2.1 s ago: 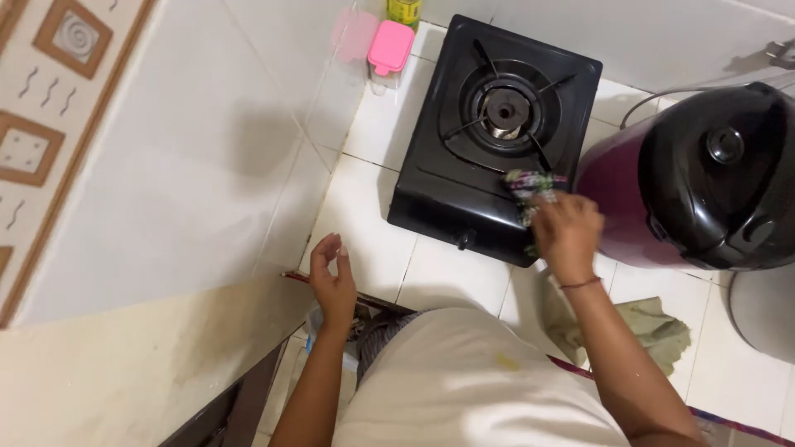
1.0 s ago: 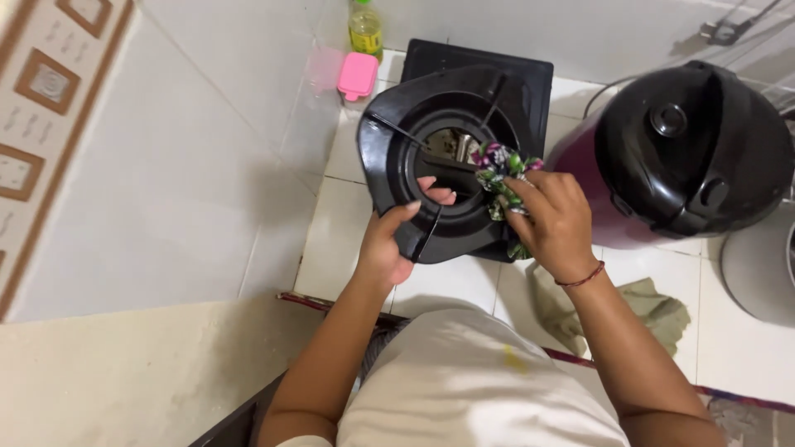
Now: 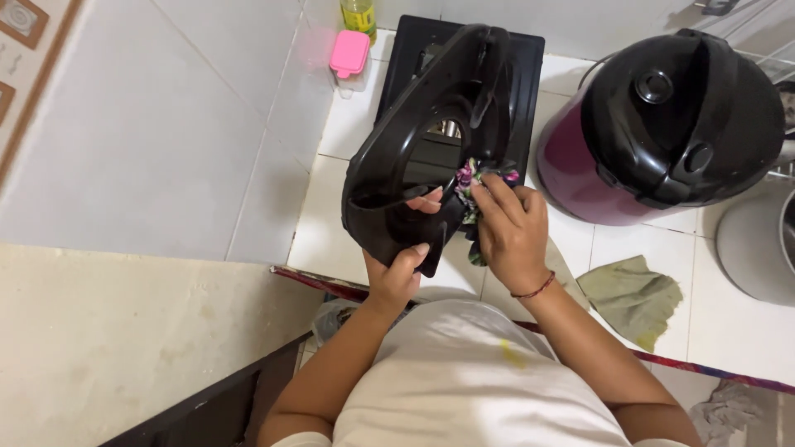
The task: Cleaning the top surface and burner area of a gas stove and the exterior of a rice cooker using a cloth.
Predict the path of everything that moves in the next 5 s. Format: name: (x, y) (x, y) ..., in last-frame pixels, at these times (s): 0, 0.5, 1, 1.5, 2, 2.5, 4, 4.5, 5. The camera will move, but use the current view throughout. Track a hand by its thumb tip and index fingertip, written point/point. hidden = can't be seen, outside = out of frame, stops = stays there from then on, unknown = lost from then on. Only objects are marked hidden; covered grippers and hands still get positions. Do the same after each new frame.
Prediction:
black stove burner grate: (432, 151) (455, 164) (440, 171) (442, 170) (440, 163) (461, 177) (449, 176) (457, 178) (451, 171)
dark floral cloth: (478, 191) (487, 227) (475, 245) (498, 206) (477, 251) (495, 238) (492, 209) (510, 199) (519, 197)
left hand: (417, 254)/(421, 202) (441, 259)/(453, 219) (430, 257)/(436, 207) (435, 259)/(439, 214) (439, 242)/(438, 200) (455, 264)/(466, 232) (443, 254)/(446, 226) (448, 261)/(455, 231) (435, 250)/(442, 215)
right hand: (483, 220)/(470, 190) (497, 251)/(480, 220) (495, 270)/(475, 242) (514, 234)/(498, 204) (490, 287)/(474, 260) (509, 252)/(491, 228) (513, 246)/(493, 212) (526, 218)/(508, 191) (532, 218)/(516, 189)

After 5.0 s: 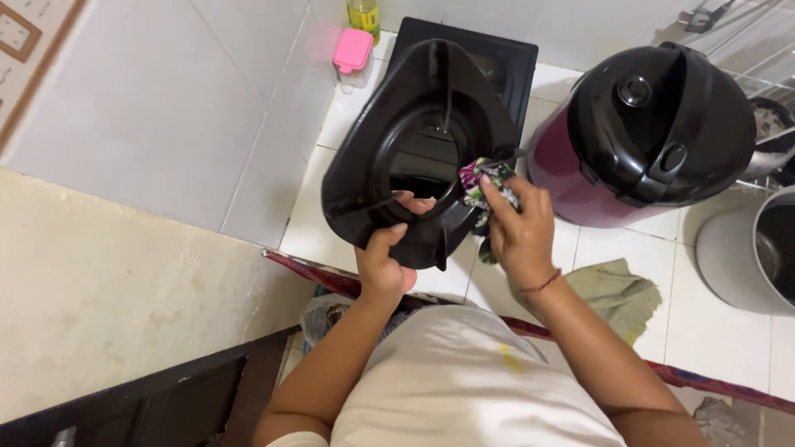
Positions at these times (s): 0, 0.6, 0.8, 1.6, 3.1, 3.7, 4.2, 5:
black stove burner grate: (421, 159) (413, 149) (413, 153) (432, 165) (396, 174) (450, 137) (424, 164) (430, 161)
dark floral cloth: (486, 189) (470, 203) (474, 214) (483, 195) (533, 192) (474, 218) (470, 201) (451, 237)
left hand: (399, 233)/(407, 198) (389, 220)/(397, 186) (387, 221)/(396, 190) (410, 239)/(417, 207) (362, 229)/(378, 199) (437, 259)/(378, 174) (411, 231)/(413, 212) (409, 231)/(413, 203)
right hand: (499, 211)/(482, 180) (481, 228)/(461, 201) (488, 235)/(468, 215) (494, 215)/(475, 181) (551, 202)/(535, 175) (468, 214)/(478, 200) (486, 222)/(464, 196) (458, 258)/(445, 235)

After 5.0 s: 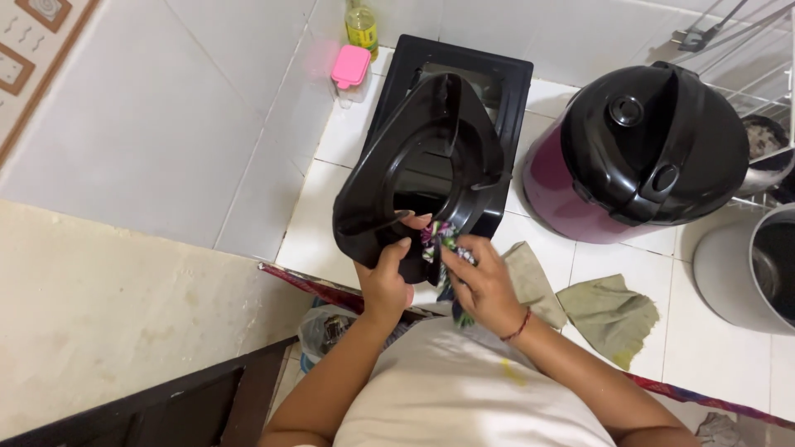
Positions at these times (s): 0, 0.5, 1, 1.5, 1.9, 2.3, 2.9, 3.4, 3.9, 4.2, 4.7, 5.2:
black stove burner grate: (422, 178) (427, 190) (413, 184) (392, 165) (392, 170) (404, 181) (412, 189) (390, 192) (440, 158) (406, 182) (406, 176) (402, 173)
dark floral cloth: (445, 251) (450, 218) (473, 210) (451, 254) (448, 259) (472, 219) (443, 259) (509, 197) (461, 240) (439, 256) (439, 254) (452, 270)
left hand: (403, 246)/(406, 218) (411, 257)/(417, 227) (399, 252)/(401, 219) (382, 234)/(382, 201) (379, 238)/(381, 203) (387, 249)/(391, 216) (394, 254)/(399, 223) (363, 241)/(372, 215) (438, 270)/(377, 189) (392, 243)/(396, 211) (392, 244)/(395, 209) (391, 241)/(392, 204)
right hand: (453, 272)/(438, 249) (464, 240)/(441, 213) (484, 228)/(466, 199) (459, 271)/(437, 250) (459, 272)/(441, 249) (482, 243)/(461, 214) (453, 281)/(432, 253) (524, 213)/(516, 181) (454, 229)/(465, 220) (447, 268)/(434, 244) (448, 273)/(434, 243) (455, 285)/(443, 254)

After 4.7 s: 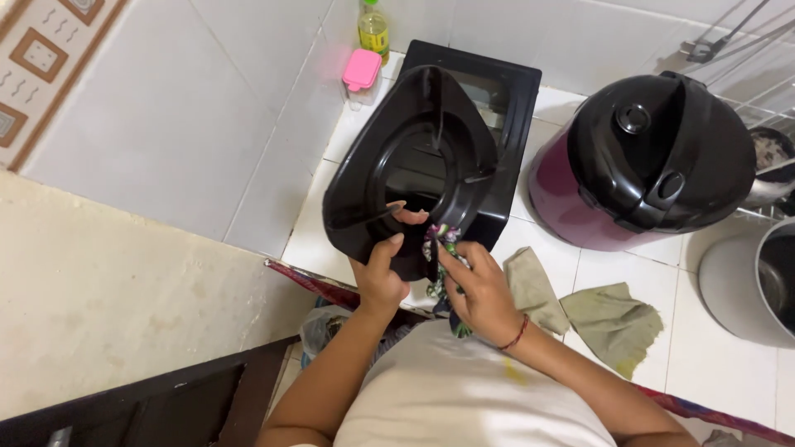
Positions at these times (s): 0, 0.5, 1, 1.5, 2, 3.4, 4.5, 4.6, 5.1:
black stove burner grate: (412, 175) (408, 171) (410, 174) (400, 175) (429, 189) (401, 194) (431, 186) (430, 185) (425, 184)
dark floral cloth: (442, 253) (455, 270) (477, 230) (458, 250) (444, 246) (504, 223) (446, 256) (455, 247) (452, 248)
left hand: (396, 242)/(401, 207) (395, 239)/(398, 203) (392, 239)/(396, 201) (383, 237)/(387, 202) (412, 255)/(424, 233) (374, 251)/(386, 216) (416, 236)/(415, 210) (414, 248)/(413, 214) (409, 251)/(410, 216)
right hand: (451, 273)/(437, 242) (458, 285)/(447, 254) (483, 248)/(468, 222) (465, 269)/(444, 247) (454, 273)/(442, 251) (508, 226)/(495, 212) (460, 273)/(447, 250) (467, 263)/(453, 237) (463, 261)/(449, 239)

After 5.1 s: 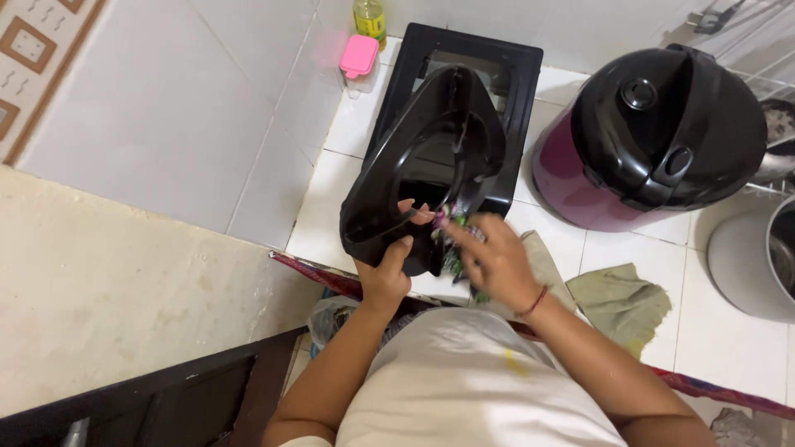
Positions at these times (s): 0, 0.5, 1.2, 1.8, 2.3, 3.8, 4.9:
black stove burner grate: (424, 173) (399, 157) (407, 172) (435, 178) (438, 181) (434, 193) (419, 171)
dark floral cloth: (453, 237) (449, 266) (501, 196) (449, 250) (456, 239) (483, 239) (454, 232)
left hand: (409, 242)/(410, 206) (385, 221)/(385, 184) (380, 232)/(388, 196) (409, 245)/(416, 205) (416, 248)/(421, 213) (390, 206)/(414, 187) (403, 246)/(402, 212)
right hand: (465, 251)/(450, 228) (455, 278)/(445, 253) (511, 208)/(493, 181) (462, 266)/(448, 238) (469, 260)/(450, 235) (479, 240)/(482, 223) (468, 256)/(450, 226)

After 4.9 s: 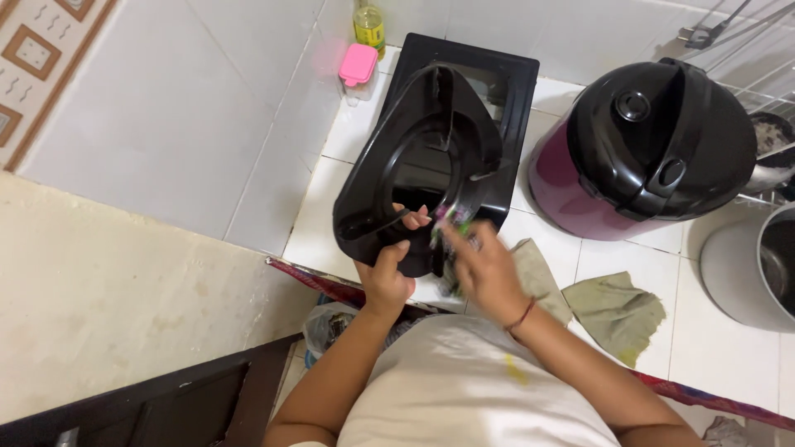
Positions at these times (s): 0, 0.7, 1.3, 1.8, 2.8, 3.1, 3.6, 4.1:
black stove burner grate: (419, 173) (399, 159) (403, 175) (406, 190) (451, 210) (465, 207) (471, 243) (449, 236)
dark floral cloth: (452, 235) (453, 261) (485, 230) (507, 219) (458, 258) (518, 260) (494, 251) (560, 227)
left hand: (402, 247)/(401, 213) (383, 229)/(379, 192) (373, 237)/(376, 201) (378, 244)/(382, 211) (421, 255)/(430, 241) (425, 259)/(426, 220) (403, 221)/(411, 210) (395, 226)/(429, 244)
right hand: (466, 258)/(449, 228) (468, 265)/(449, 237) (493, 226)/(473, 203) (518, 219)/(508, 189) (452, 242)/(441, 223) (555, 197)/(531, 201) (535, 257)/(519, 239) (589, 195)/(593, 186)

